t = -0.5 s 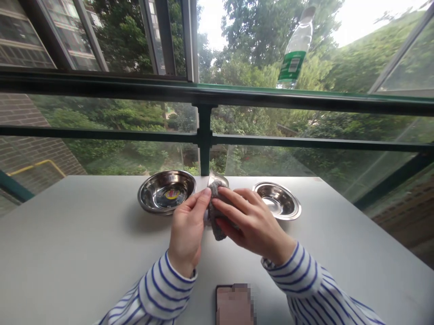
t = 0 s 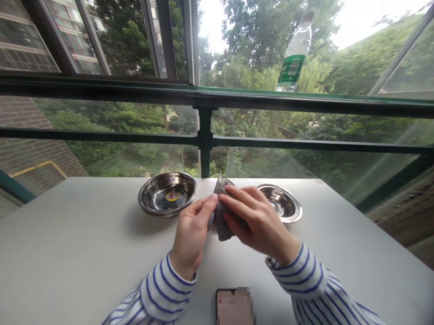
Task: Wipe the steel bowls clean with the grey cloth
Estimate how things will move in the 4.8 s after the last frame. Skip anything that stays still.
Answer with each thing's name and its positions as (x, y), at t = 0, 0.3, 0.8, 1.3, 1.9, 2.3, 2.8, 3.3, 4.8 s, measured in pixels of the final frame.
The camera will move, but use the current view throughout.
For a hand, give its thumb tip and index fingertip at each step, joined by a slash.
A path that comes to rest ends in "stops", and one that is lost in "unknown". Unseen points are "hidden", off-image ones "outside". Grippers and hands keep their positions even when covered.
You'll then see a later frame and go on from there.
grey cloth: (224, 215) (226, 214) (224, 217) (225, 215) (220, 214) (230, 210) (219, 216) (220, 211) (232, 212)
left hand: (219, 197)/(226, 194) (221, 199)/(228, 196) (220, 200)/(227, 196) (221, 199)/(229, 195) (218, 198)/(224, 191) (223, 200)/(229, 194) (213, 195)/(219, 191) (206, 192)/(214, 187) (215, 201)/(224, 199)
right hand: (229, 214)/(221, 196) (231, 213)/(221, 197) (230, 217)/(219, 201) (231, 218)/(220, 202) (228, 220)/(217, 198) (235, 207)/(227, 187) (225, 219)/(216, 201) (229, 219)/(214, 205) (236, 209)/(225, 188)

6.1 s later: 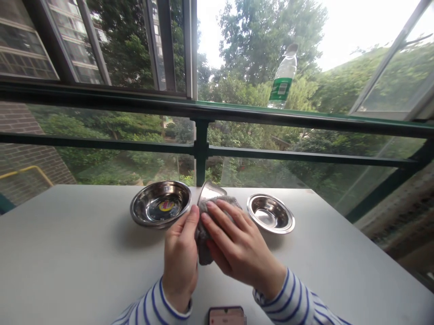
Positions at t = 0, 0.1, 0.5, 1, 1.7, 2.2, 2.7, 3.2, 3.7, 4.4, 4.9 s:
grey cloth: (208, 230) (210, 227) (215, 225) (217, 228) (210, 227) (223, 224) (223, 225) (220, 227) (216, 228) (216, 230) (219, 228)
left hand: (202, 209)/(206, 204) (203, 209)/(208, 203) (206, 210)/(212, 205) (203, 211)/(209, 209) (197, 205)/(203, 202) (205, 209)/(214, 202) (205, 211)/(214, 205) (201, 209)/(210, 208) (207, 212)/(216, 209) (208, 211)/(216, 205) (209, 215)/(220, 215)
right hand: (214, 241)/(204, 214) (215, 238)/(205, 212) (220, 232)/(211, 206) (223, 232)/(212, 208) (213, 251)/(199, 233) (229, 225)/(219, 202) (230, 225)/(220, 205) (227, 235)/(215, 213) (223, 240)/(210, 218) (221, 243)/(208, 224) (226, 238)/(212, 218)

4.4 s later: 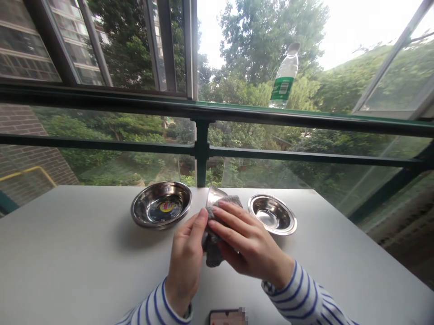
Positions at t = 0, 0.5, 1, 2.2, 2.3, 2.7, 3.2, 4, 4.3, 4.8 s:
small steel bowl: (214, 218) (218, 217) (218, 220) (214, 222) (211, 220) (212, 218) (217, 220) (221, 230) (221, 229) (218, 224)
grey cloth: (216, 231) (220, 229) (222, 231) (229, 232) (219, 233) (221, 229) (233, 232) (234, 235) (237, 233) (223, 235)
left hand: (208, 212)/(217, 206) (210, 216)/(220, 216) (212, 219)/(219, 232) (205, 214)/(214, 213) (201, 211)/(208, 211) (204, 212)/(214, 208) (207, 217)/(220, 220) (215, 221)/(225, 235) (213, 223)/(219, 242) (212, 215)/(220, 214)
right hand: (222, 245)/(208, 225) (227, 240)/(213, 220) (228, 240)/(214, 219) (233, 223)/(223, 202) (224, 240)/(212, 217) (228, 232)/(218, 211) (239, 217)/(229, 199) (236, 224)/(225, 203) (238, 217)/(228, 199) (229, 235)/(216, 213)

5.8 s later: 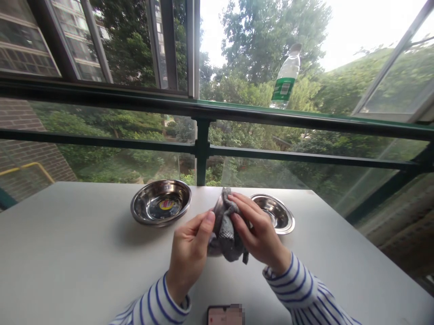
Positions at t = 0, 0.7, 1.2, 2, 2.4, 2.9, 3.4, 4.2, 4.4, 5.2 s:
grey cloth: (230, 229) (220, 234) (220, 233) (219, 234) (223, 228) (213, 234) (216, 231) (225, 231) (237, 228) (221, 227)
left hand: (212, 215)/(222, 219) (212, 215)/(218, 228) (211, 215)/(220, 222) (211, 210)/(218, 209) (210, 210)/(216, 200) (207, 208)/(216, 204) (208, 211)/(216, 208) (214, 214)/(222, 211) (217, 215)/(225, 213) (208, 212)/(215, 206)
right hand: (233, 221)/(225, 201) (226, 243)/(213, 223) (227, 240)/(214, 216) (222, 242)/(210, 217) (230, 223)/(221, 203) (218, 244)/(205, 224) (220, 237)/(209, 217) (230, 227)/(220, 211) (236, 210)/(228, 196) (227, 224)/(218, 203)

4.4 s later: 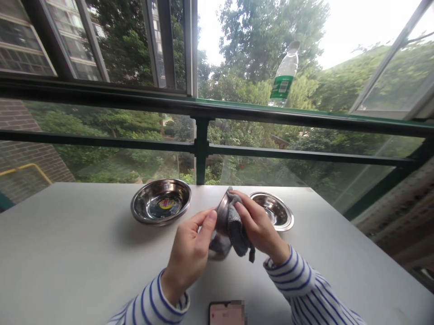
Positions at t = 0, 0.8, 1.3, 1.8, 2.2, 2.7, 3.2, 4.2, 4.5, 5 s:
small steel bowl: (221, 227) (213, 226) (213, 223) (212, 221) (211, 221) (214, 224) (218, 227) (214, 231) (212, 227) (213, 228)
grey cloth: (237, 226) (222, 226) (221, 227) (222, 227) (222, 227) (230, 230) (238, 228) (228, 230) (222, 228) (222, 229)
left hand: (217, 214)/(225, 212) (209, 211)/(215, 205) (212, 209)/(217, 208) (207, 206)/(213, 207) (205, 207)/(212, 210) (211, 209)/(216, 211) (214, 213)/(218, 226) (211, 212)/(216, 221) (208, 210)/(211, 216) (211, 212)/(216, 208)
right hand: (236, 208)/(227, 194) (227, 222)/(218, 201) (227, 223)/(218, 202) (227, 226)/(215, 208) (229, 221)/(218, 204) (233, 214)/(223, 199) (237, 208)/(228, 195) (230, 219)/(220, 203) (227, 224)/(216, 206) (226, 231)/(214, 209)

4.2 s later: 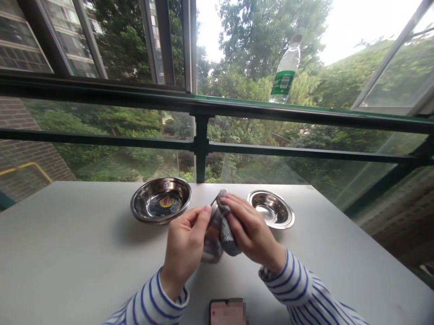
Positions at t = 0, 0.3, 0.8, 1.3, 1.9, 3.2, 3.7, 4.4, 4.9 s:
grey cloth: (229, 227) (223, 226) (223, 227) (220, 227) (234, 227) (224, 227) (234, 227) (226, 226) (239, 226)
left hand: (212, 210)/(217, 219) (208, 208)/(212, 214) (211, 210)/(216, 206) (210, 208)/(214, 205) (211, 210)/(214, 203) (209, 210)/(213, 204) (214, 210)/(219, 208) (213, 209)/(217, 208) (214, 208)/(221, 214)
right hand: (230, 217)/(220, 201) (228, 222)/(217, 204) (227, 229)/(215, 207) (225, 230)/(212, 209) (236, 209)/(226, 195) (228, 222)/(218, 205) (235, 210)/(225, 195) (230, 222)/(219, 203) (237, 207)/(228, 193)

